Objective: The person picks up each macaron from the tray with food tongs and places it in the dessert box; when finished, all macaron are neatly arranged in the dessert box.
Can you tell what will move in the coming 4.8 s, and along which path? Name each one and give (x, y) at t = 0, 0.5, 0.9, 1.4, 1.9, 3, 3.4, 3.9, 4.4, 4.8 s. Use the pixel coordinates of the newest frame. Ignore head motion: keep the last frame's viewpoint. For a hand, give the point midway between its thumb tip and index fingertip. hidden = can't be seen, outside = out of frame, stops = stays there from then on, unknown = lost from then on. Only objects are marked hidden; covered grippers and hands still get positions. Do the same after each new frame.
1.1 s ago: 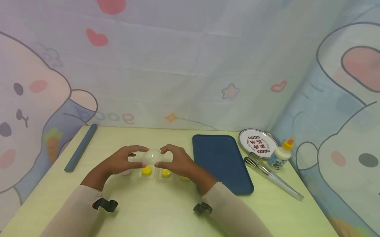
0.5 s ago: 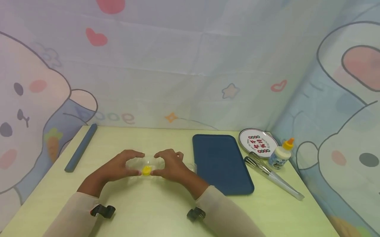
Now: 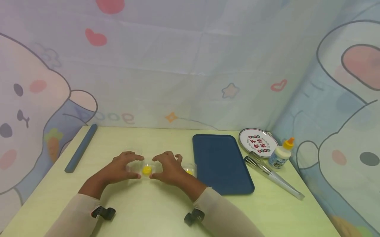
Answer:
left hand: (145, 165) (145, 165) (145, 166) (145, 167) (142, 161) (129, 151) (129, 151) (129, 152) (124, 148) (124, 146)
right hand: (153, 165) (153, 166) (153, 166) (153, 166) (152, 164) (141, 153) (142, 149) (142, 150) (143, 146) (141, 144)

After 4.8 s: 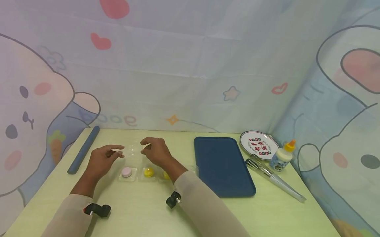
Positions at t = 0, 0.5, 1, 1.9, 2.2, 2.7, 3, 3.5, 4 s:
clear plastic dessert box lid: (132, 150) (132, 150) (131, 151) (128, 163) (127, 166) (127, 170) stops
left hand: (126, 148) (125, 146) (127, 149) (126, 160) (125, 163) (126, 166) stops
right hand: (143, 146) (142, 147) (140, 151) (135, 161) (134, 165) (134, 168) stops

